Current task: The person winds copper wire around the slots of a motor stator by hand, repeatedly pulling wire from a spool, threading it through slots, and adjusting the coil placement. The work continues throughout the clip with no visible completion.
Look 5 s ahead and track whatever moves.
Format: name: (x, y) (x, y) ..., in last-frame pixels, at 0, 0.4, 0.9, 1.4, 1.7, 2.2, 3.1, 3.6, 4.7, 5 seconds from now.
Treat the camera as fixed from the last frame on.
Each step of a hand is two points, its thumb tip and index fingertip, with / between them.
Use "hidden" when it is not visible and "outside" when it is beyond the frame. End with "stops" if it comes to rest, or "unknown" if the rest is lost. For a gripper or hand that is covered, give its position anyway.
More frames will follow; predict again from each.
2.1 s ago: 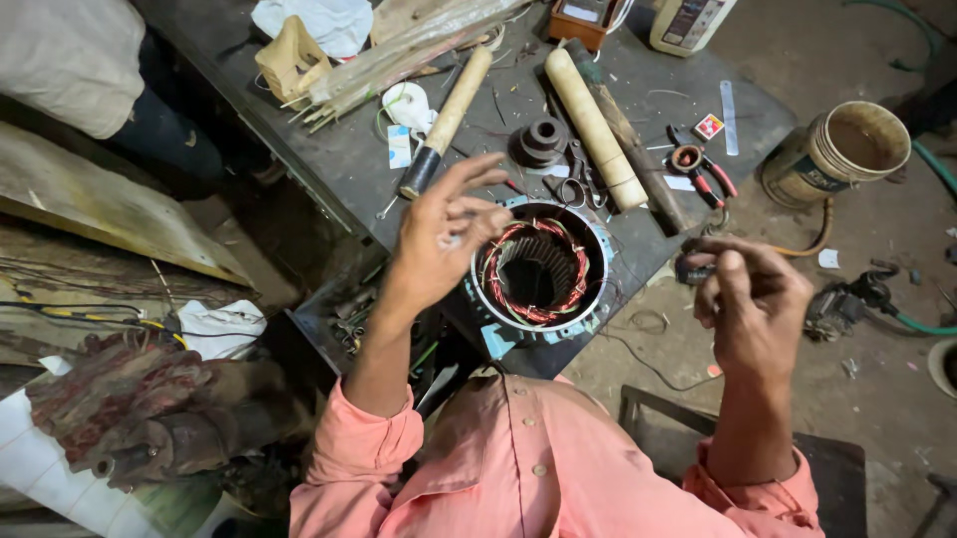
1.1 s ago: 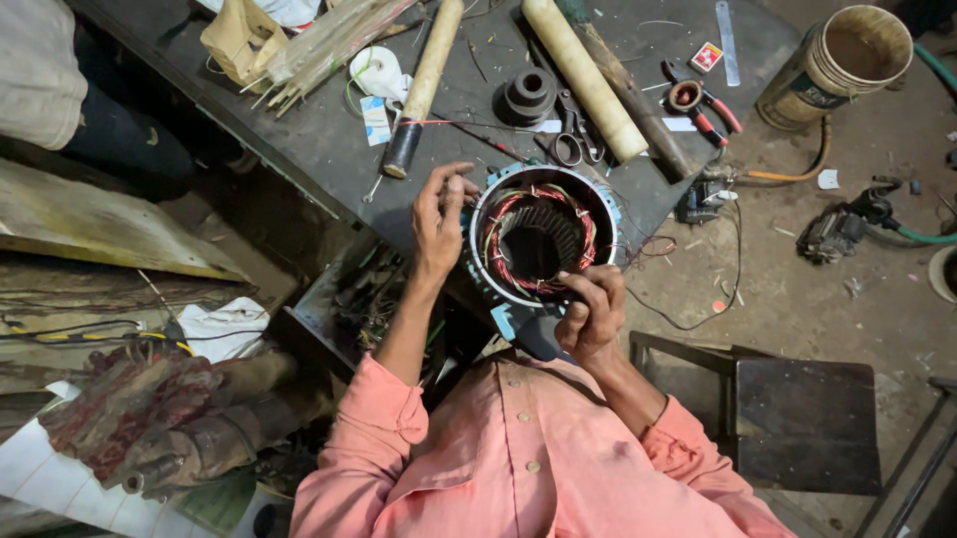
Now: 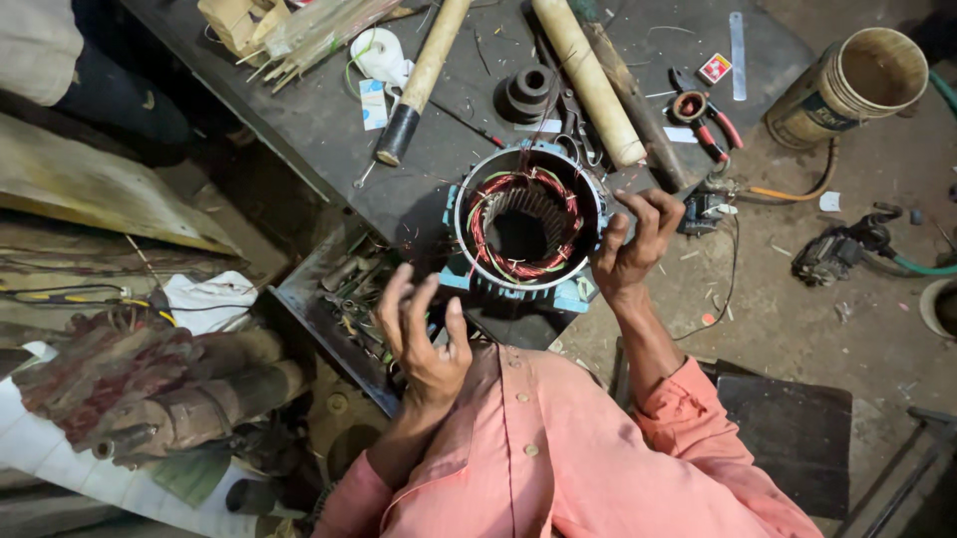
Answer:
left hand: (451, 300)/(433, 279) (530, 288)/(516, 271) (519, 273)/(521, 261) (522, 259)/(513, 255) (561, 315)/(559, 305) (491, 280)/(486, 265) (527, 241)/(523, 236) (496, 201)/(504, 193) (502, 224)/(519, 209) (508, 228)/(523, 213)
right hand: (621, 211)/(626, 193) (662, 223)/(651, 208) (692, 212)/(669, 204) (659, 227)/(647, 228) (541, 279)/(536, 253) (580, 243)/(580, 245) (573, 238)/(572, 242) (531, 261)/(514, 236) (540, 257)/(531, 248) (539, 253)/(530, 245)

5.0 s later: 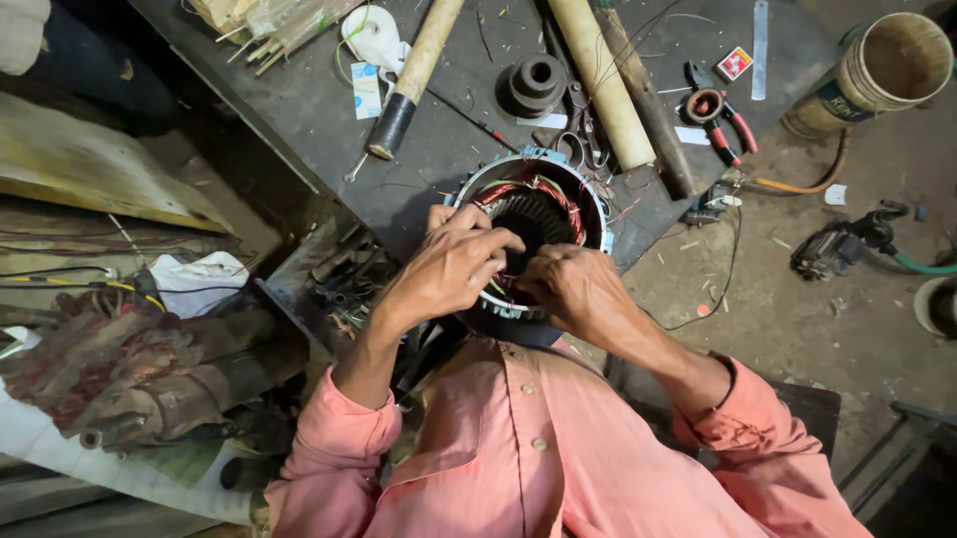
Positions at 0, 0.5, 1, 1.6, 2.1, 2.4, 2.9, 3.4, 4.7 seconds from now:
thin copper lead wire: hidden hidden hidden hidden hidden hidden hidden (615, 296) (671, 310)
left hand: (501, 266)/(517, 250) (512, 260)/(529, 255) (514, 250)/(526, 241) (498, 252)/(512, 242) (499, 263)/(510, 254) (501, 269)/(517, 257) (510, 285)/(518, 279) (544, 307)/(550, 305) (557, 301)/(552, 299)
right hand: (533, 292)/(524, 283) (564, 297)/(554, 278) (572, 284)/(569, 260) (532, 273)/(517, 261) (537, 283)/(520, 266) (555, 301)/(542, 278) (574, 303)/(574, 293) (644, 335)/(636, 321) (780, 330)/(789, 317)

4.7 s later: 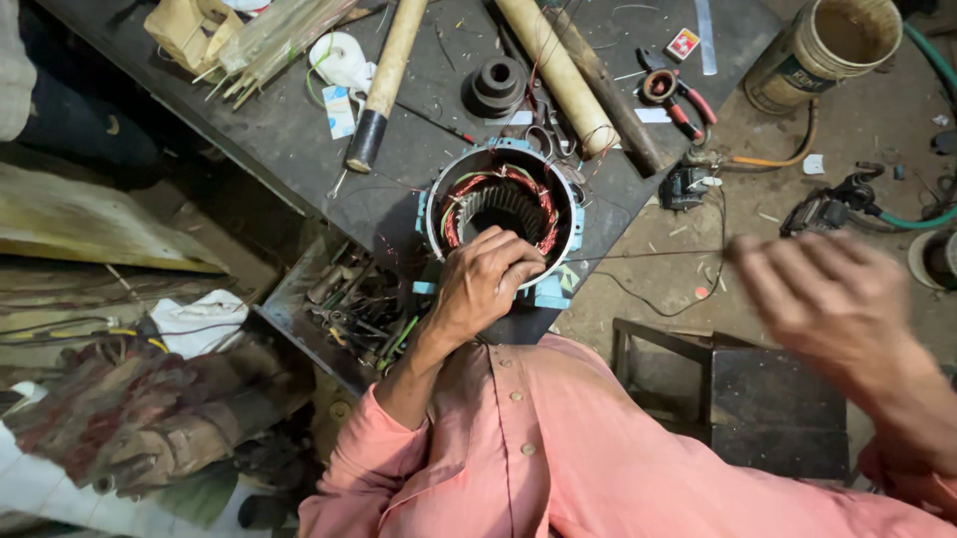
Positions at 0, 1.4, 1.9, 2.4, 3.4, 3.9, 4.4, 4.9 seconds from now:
thin copper lead wire: (646, 256) (636, 275) (621, 283) (644, 273) (595, 249) (683, 256) (619, 283) (555, 311)
left hand: (538, 264)/(533, 263) (560, 268)/(558, 257) (597, 288)/(596, 277) (608, 276)/(606, 267) (581, 238)/(580, 232) (543, 253)/(539, 250) (493, 268)/(486, 261) (465, 252)/(464, 243)
right hand: (751, 259)/(757, 245) (606, 334)/(605, 339) (646, 288)/(637, 291) (681, 288)/(662, 271) (605, 226)/(595, 230) (780, 226)/(731, 233) (527, 336)/(523, 310) (567, 339)/(571, 331)

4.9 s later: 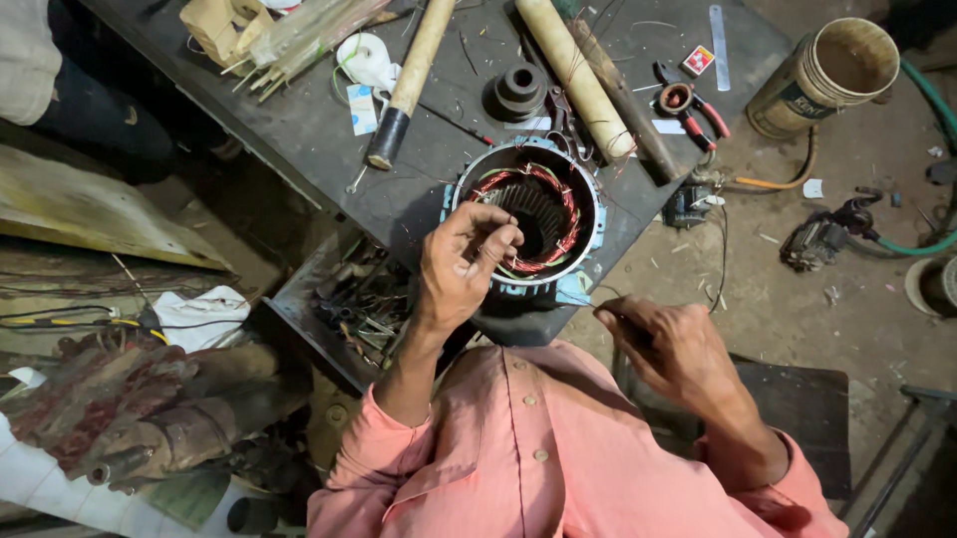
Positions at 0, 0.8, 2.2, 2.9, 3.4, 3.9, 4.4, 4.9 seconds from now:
thin copper lead wire: (595, 293) hidden hidden (573, 243) (595, 218) (616, 193) (535, 237) (552, 255)
left hand: (509, 230)/(507, 223) (521, 226)/(517, 216) (528, 231)/(526, 220) (502, 245)/(509, 231) (542, 285)/(538, 255) (524, 256)/(522, 250) (516, 259)/(516, 250) (506, 255)/(508, 250)
right hand: (605, 322)/(608, 315) (716, 338)/(715, 311) (574, 320)/(583, 309) (598, 243)/(595, 233) (596, 244)/(591, 232) (643, 211)/(638, 205) (556, 241)/(569, 244) (590, 257)/(600, 265)

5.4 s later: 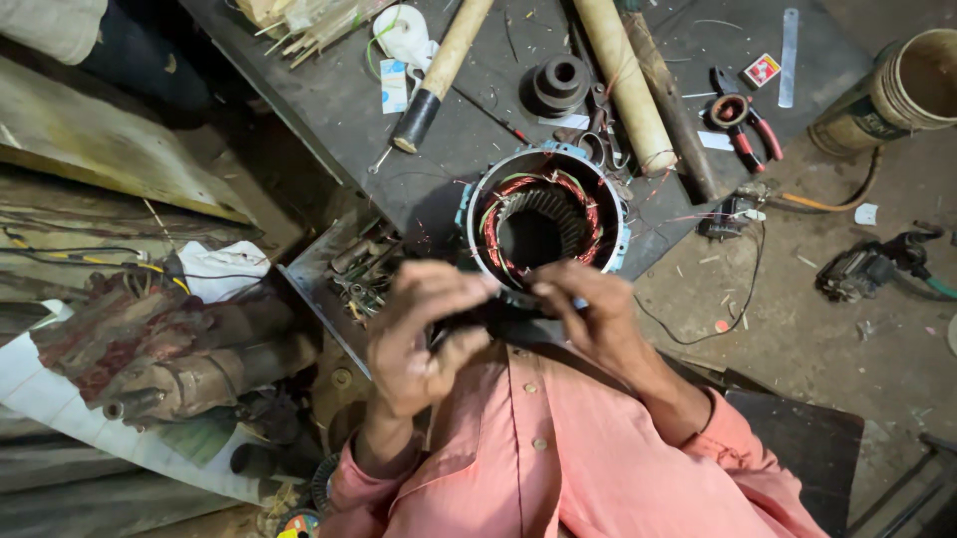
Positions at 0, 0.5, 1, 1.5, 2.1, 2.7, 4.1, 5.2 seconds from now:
thin copper lead wire: (526, 278) (631, 290) (619, 283) (619, 277) (628, 280) (619, 277) (608, 275) (623, 280)
left hand: (485, 325)/(474, 292) (464, 264)/(489, 252) (476, 240)/(490, 241) (483, 190)/(488, 174) (521, 163)/(518, 173) (558, 125)/(548, 127) (558, 162)/(574, 127) outside
right hand: (544, 285)/(530, 274) (568, 269)/(552, 265) (566, 263)/(551, 259) (564, 257)/(548, 254) (564, 261)/(548, 259) (561, 266)/(545, 264) (566, 261)/(551, 258) (563, 268)/(546, 266)

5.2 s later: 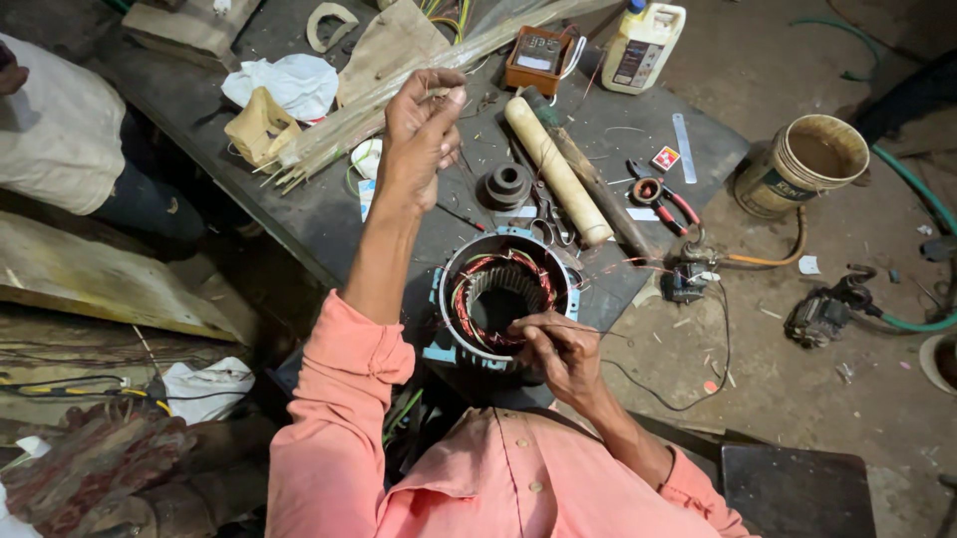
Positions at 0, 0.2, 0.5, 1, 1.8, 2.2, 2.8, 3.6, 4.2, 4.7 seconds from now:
left hand: (466, 97)/(460, 81) (456, 113)/(444, 60) (433, 129)/(415, 80) (474, 233)/(476, 227) (503, 251)/(492, 249) (504, 254)/(495, 249) (503, 251)/(499, 245) (503, 250)/(496, 241) (499, 252)/(491, 246) (497, 244)/(491, 242)
right hand: (531, 327)/(517, 327) (532, 326)/(518, 327) (531, 327)/(517, 328) (531, 329)/(517, 329) (531, 329)/(517, 329) (530, 329)/(516, 329) (529, 341)/(520, 333) (539, 238)/(545, 233) (518, 239)/(529, 240) (511, 261)/(512, 241)

